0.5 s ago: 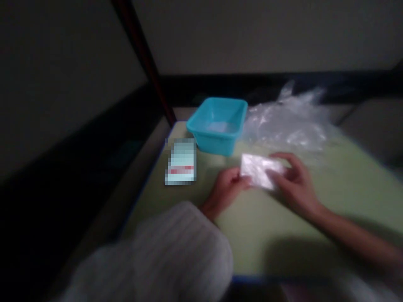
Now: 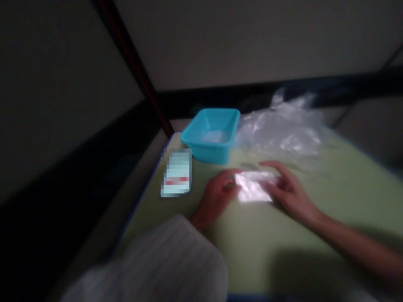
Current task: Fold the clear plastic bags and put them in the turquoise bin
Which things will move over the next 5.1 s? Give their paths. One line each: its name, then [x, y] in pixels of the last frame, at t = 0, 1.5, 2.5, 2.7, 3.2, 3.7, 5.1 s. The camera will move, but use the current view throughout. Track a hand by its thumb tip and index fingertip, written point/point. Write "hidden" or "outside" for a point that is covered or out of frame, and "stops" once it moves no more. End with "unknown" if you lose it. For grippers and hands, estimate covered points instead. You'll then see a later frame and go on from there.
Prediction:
small folded clear plastic bag: [257, 186] [253, 188] [255, 182] [255, 183] [253, 188] [259, 184] [239, 153]
turquoise plastic bin: [212, 135] [212, 135] [212, 135] [212, 135] [212, 135] [209, 133] [259, 153]
left hand: [242, 187]/[242, 174] [245, 191]/[245, 177] [240, 186]/[238, 168] [226, 168]/[224, 159] [203, 152]/[201, 152] [199, 153]/[196, 157] [216, 160]/[217, 156]
right hand: [260, 182]/[259, 167] [259, 186]/[251, 165] [261, 186]/[256, 174] [261, 186]/[256, 175] [261, 188]/[254, 179] [265, 180]/[261, 171] [251, 150]/[240, 137]

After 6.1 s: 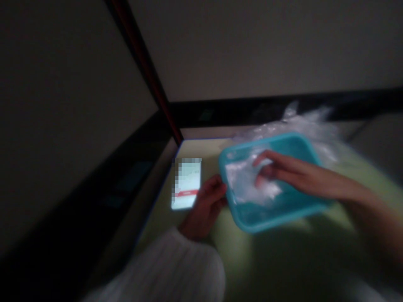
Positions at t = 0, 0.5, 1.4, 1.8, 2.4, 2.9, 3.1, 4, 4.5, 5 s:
small folded clear plastic bag: [252, 179] [251, 179] [251, 178] [250, 179] [250, 177] [241, 165] [235, 156] [224, 151] stops
turquoise plastic bin: [275, 182] [275, 183] [273, 183] [272, 183] [273, 182] [249, 158] [235, 150] [226, 151] [221, 149] [221, 149]
large clear plastic bag: hidden hidden hidden hidden hidden hidden hidden [302, 166] [285, 174] [293, 222]
left hand: [230, 184]/[230, 182] [231, 185]/[231, 184] [229, 186]/[230, 183] [230, 185]/[229, 183] [229, 185]/[228, 184] [217, 172]/[219, 168] [212, 170]/[212, 166] [213, 169]/[209, 170] [231, 189]/[225, 181] [247, 203]/[239, 181]
right hand: [267, 172]/[258, 174] [259, 185]/[248, 179] [265, 186]/[253, 185] [265, 192]/[252, 195] [266, 190]/[247, 191] [296, 149]/[285, 149] [314, 158]/[301, 157] [310, 182]/[307, 180] [298, 187]/[294, 189] [291, 185]/[290, 188]

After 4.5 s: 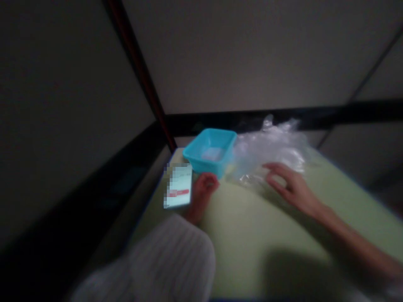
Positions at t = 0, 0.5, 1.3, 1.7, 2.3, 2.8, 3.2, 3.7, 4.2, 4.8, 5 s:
large clear plastic bag: [259, 169] [266, 206] [260, 212] [251, 212] [252, 216] [252, 218] [254, 221] [256, 221] [266, 205] [254, 200] [252, 207]
left hand: [218, 185]/[213, 178] [230, 194]/[225, 178] [222, 197]/[221, 182] [214, 193]/[215, 177] [235, 212]/[240, 198] [241, 209]/[242, 190] [243, 214]/[241, 191] [234, 204]/[236, 192] [245, 206]/[250, 208] [225, 182]/[228, 183] [234, 197]/[224, 180]
right hand: [268, 178]/[267, 181] [264, 177]/[265, 181] [253, 219]/[244, 204] [273, 191]/[275, 196] [269, 232]/[272, 237] [244, 198]/[238, 183] [246, 209]/[244, 184] [265, 186]/[267, 182] [279, 168]/[278, 171] [257, 267]/[238, 239] [263, 221]/[255, 213]

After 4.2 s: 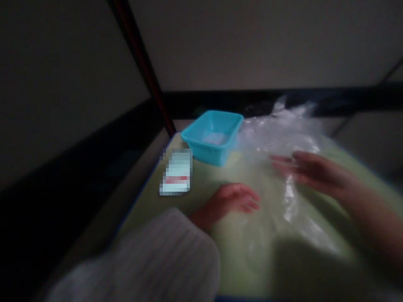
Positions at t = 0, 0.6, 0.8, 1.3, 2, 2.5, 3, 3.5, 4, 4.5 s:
large clear plastic bag: [277, 197] [264, 191] [261, 199] [265, 200] [264, 195] [264, 202] [266, 214] [268, 213] [267, 206] [268, 194]
left hand: [253, 197]/[257, 199] [229, 169]/[232, 170] [238, 186]/[227, 167] [223, 189]/[225, 165] [230, 191]/[240, 178] [240, 205]/[249, 188] [253, 211]/[258, 190] [253, 207]/[249, 181] [238, 192]/[240, 180] [240, 205]/[242, 198]
right hand: [295, 155]/[292, 160] [268, 268]/[245, 234] [278, 216]/[266, 206] [284, 186]/[275, 163] [266, 189]/[255, 179] [280, 221]/[289, 235] [254, 200]/[248, 175] [263, 201]/[254, 172] [270, 262]/[261, 248] [290, 219]/[292, 225]

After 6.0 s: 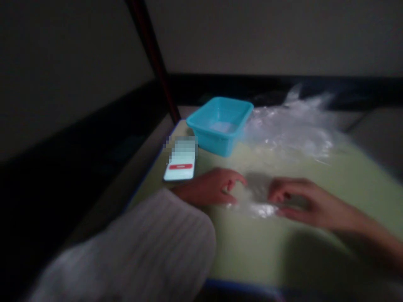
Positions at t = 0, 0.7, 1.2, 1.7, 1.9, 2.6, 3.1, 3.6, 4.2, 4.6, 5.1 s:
large clear plastic bag: [271, 185] [277, 192] [277, 193] [278, 197] [278, 198] [278, 197] [279, 198] [278, 199] [277, 210] [278, 218] [272, 217]
left hand: [238, 204]/[246, 187] [278, 260]/[286, 213] [245, 198]/[253, 182] [247, 204]/[253, 186] [248, 206]/[254, 187] [247, 205]/[255, 187] [248, 204]/[254, 181] [246, 208]/[253, 182] [256, 225]/[263, 212] [275, 258]/[284, 242] [252, 207]/[257, 203]
right hand: [275, 212]/[273, 208] [292, 163]/[292, 165] [291, 162]/[291, 163] [285, 164]/[288, 161] [285, 166]/[290, 167] [285, 160]/[289, 154] [284, 167]/[281, 169] [286, 167]/[283, 167] [286, 175]/[282, 176] [279, 187]/[262, 181] [297, 194]/[290, 201]

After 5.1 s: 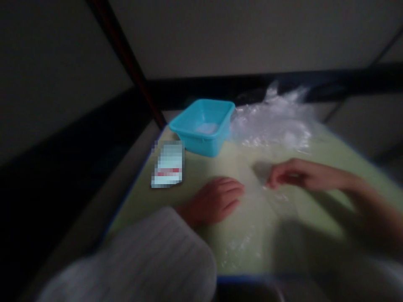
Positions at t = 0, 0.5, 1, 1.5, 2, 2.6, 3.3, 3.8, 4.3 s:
large clear plastic bag: [259, 210] [260, 211] [260, 210] [262, 209] [256, 204] [256, 196] [263, 175] [252, 176] [254, 171]
left hand: [240, 203]/[246, 198] [241, 202]/[244, 200] [240, 204]/[244, 200] [235, 190]/[243, 190] [230, 187]/[234, 184] [232, 191]/[234, 190] [232, 189]/[230, 196] [231, 182]/[228, 188] [232, 185]/[226, 171]
right hand: [280, 184]/[275, 192] [279, 185]/[277, 192] [274, 175]/[271, 176] [269, 171]/[260, 173] [290, 257]/[295, 250] [300, 258]/[299, 267] [318, 174]/[279, 177] [270, 183]/[267, 178] [277, 177]/[279, 155]

